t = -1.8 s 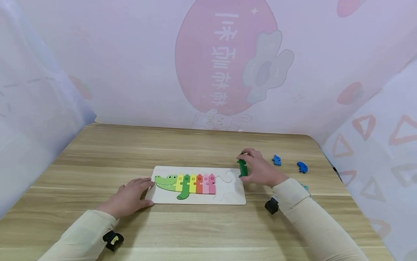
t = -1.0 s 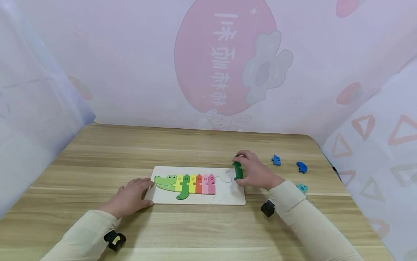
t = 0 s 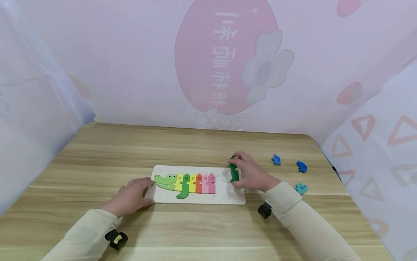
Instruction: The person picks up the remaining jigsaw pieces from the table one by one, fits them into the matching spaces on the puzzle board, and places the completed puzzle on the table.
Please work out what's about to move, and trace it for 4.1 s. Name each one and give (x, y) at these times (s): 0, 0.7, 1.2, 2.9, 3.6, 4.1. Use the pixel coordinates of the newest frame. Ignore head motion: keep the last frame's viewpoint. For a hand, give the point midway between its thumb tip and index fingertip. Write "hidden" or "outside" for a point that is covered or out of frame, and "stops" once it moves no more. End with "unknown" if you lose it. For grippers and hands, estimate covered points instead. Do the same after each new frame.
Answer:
dark green crocodile leg puzzle piece: (233, 173) (230, 176) (228, 177) (222, 184) stops
right hand: (222, 172) (218, 175) (216, 176) (210, 184) stops

